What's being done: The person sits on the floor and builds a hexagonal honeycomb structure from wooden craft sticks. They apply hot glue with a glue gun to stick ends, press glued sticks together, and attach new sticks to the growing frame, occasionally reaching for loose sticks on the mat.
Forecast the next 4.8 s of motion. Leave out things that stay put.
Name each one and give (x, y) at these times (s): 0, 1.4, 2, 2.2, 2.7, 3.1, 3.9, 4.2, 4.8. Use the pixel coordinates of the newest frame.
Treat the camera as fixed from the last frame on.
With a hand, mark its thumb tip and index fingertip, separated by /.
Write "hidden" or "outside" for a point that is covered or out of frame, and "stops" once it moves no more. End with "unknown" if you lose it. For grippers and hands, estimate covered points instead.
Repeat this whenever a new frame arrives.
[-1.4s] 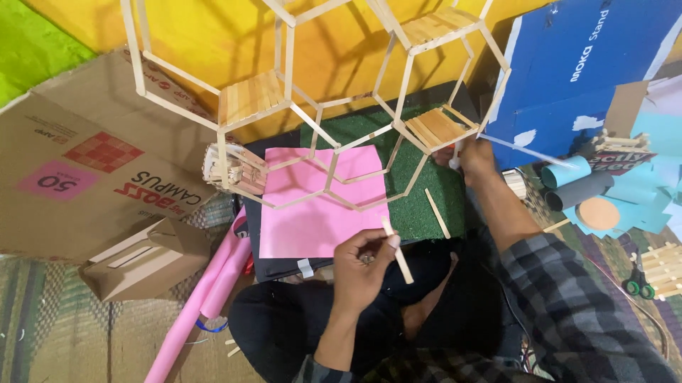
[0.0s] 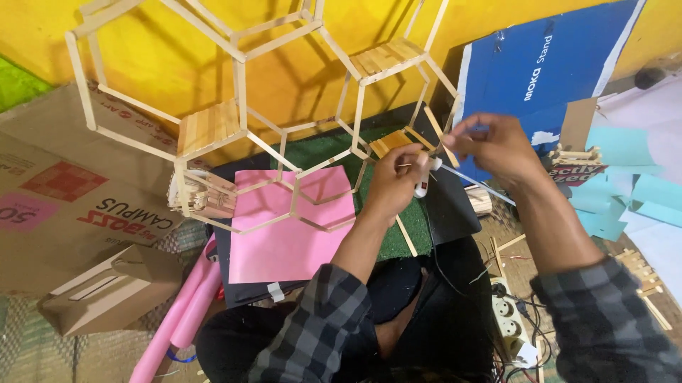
left hand: (422, 159)/(421, 150) (377, 109)/(382, 115) (378, 108)/(383, 114) (381, 110)/(388, 115) (382, 110)/(385, 115) (383, 114)/(387, 117) (384, 115)/(386, 118) (384, 115)/(387, 118) (392, 121)/(390, 122)
right hand: (450, 143)/(456, 136) (415, 122)/(421, 119) (415, 126)/(421, 116) (415, 127)/(419, 116) (420, 143)/(413, 137) (425, 156)/(417, 147) (421, 163)/(429, 138) (411, 167)/(456, 119) (415, 164)/(461, 109)

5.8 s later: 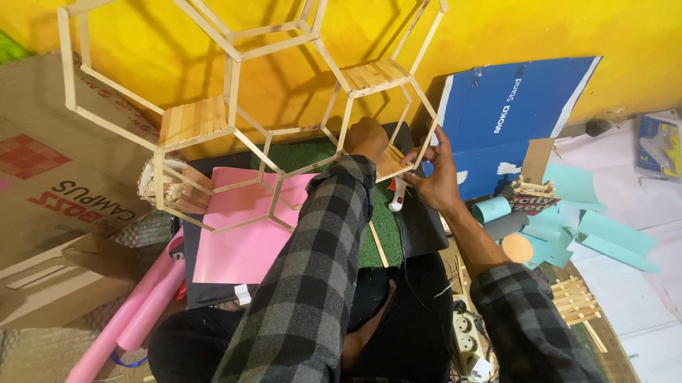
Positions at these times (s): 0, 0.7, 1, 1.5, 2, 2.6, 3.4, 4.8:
honeycomb frame of craft sticks: (288, 104) (288, 104) (288, 104) (288, 104) (288, 104) (288, 104) (290, 93) (288, 126)
left hand: (372, 131)/(373, 137) (399, 152)/(404, 156) (348, 313)/(335, 303) (311, 326)/(300, 293) (329, 343)/(322, 320) (198, 208)/(175, 197) (74, 105)/(57, 81) (83, 196)/(60, 177)
right hand: (399, 176)/(436, 123) (459, 192)/(478, 176) (477, 255)/(478, 254) (323, 322)/(305, 307) (343, 356)/(313, 342) (424, 157)/(444, 156) (440, 111)/(450, 90) (451, 121)/(460, 95)

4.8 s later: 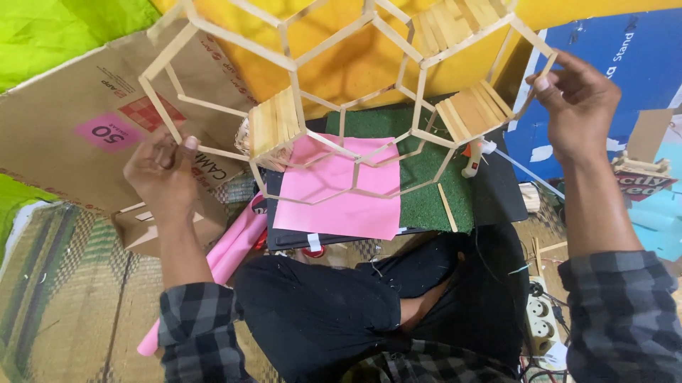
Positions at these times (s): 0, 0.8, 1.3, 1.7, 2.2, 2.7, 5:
honeycomb frame of craft sticks: (360, 85) (376, 96) (377, 98) (375, 101) (377, 107) (376, 106) (377, 29)
left hand: (193, 143)/(179, 126) (201, 122)/(180, 99) (195, 115)/(177, 95) (197, 118)/(177, 97) (202, 125)/(179, 102) (200, 126)/(179, 106) (72, 7)/outside
right hand: (535, 80)/(549, 50) (527, 121)/(543, 103) (525, 127)/(542, 109) (520, 134)/(532, 118) (519, 141)/(540, 116) (529, 132)/(551, 97) unknown

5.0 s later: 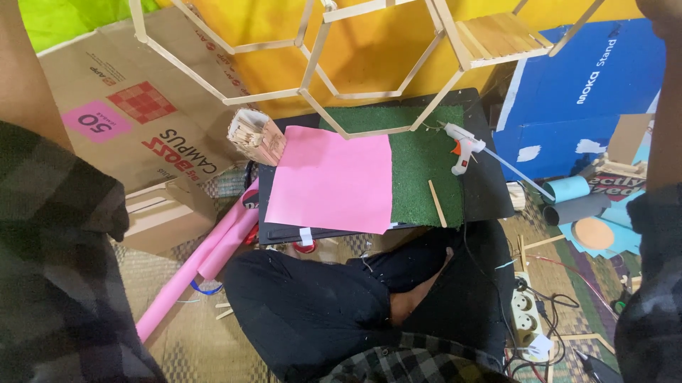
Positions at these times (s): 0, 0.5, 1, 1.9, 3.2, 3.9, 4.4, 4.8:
honeycomb frame of craft sticks: (375, 27) (369, 25) (360, 23) (366, 71) (370, 86) (367, 54) (365, 71) (365, 89)

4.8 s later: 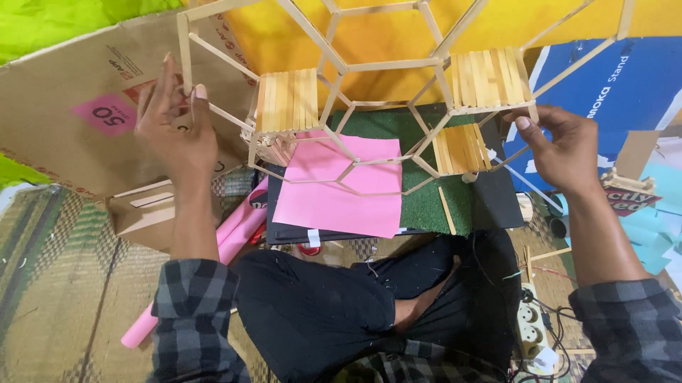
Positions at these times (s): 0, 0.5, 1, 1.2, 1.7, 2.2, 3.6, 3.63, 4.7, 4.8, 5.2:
honeycomb frame of craft sticks: (386, 103) (387, 95) (393, 63) (388, 57) (389, 53) (383, 58) stops
left hand: (200, 93)/(169, 55) (228, 94)/(186, 35) (240, 20)/outside (241, 17)/outside (232, 10)/outside (271, 229)/(261, 212) (366, 281)/(349, 247) (367, 281)/(350, 248) (384, 275)/(385, 252) (385, 277)/(384, 251) (392, 272)/(385, 248)
right hand: (519, 120)/(515, 116) (519, 112)/(514, 105) (526, 82)/(527, 69) (528, 81)/(527, 70) (528, 85)/(535, 64) (558, 140)/(573, 116) (438, 272)/(436, 263) (439, 271)/(437, 263) (454, 272)/(445, 271) (451, 274)/(443, 263) (444, 274)/(432, 276)

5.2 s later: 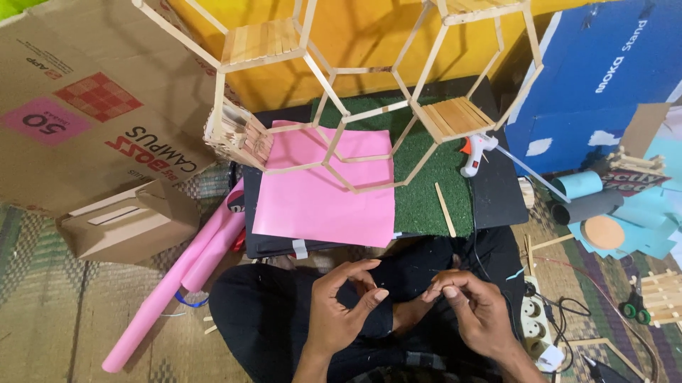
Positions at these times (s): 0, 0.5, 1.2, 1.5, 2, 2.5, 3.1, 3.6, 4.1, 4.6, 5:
left hand: (389, 293)/(381, 264) (407, 162)/(388, 136) (410, 131)/(406, 124) (418, 145)/(406, 124) (379, 224)/(369, 208) (378, 259)/(362, 232) (370, 272)/(350, 241) (389, 285)/(387, 260) (373, 286)/(361, 254) (361, 281)/(349, 246) (359, 269)/(350, 233)
right hand: (447, 288)/(434, 289) (439, 218)/(445, 202) (422, 141)/(422, 129) (430, 141)/(431, 120) (454, 228)/(452, 223) (457, 267)/(451, 260) (494, 252)/(490, 247) (539, 254)/(540, 251) (517, 233)/(516, 230) (495, 236)/(498, 229) (491, 233)/(494, 225)

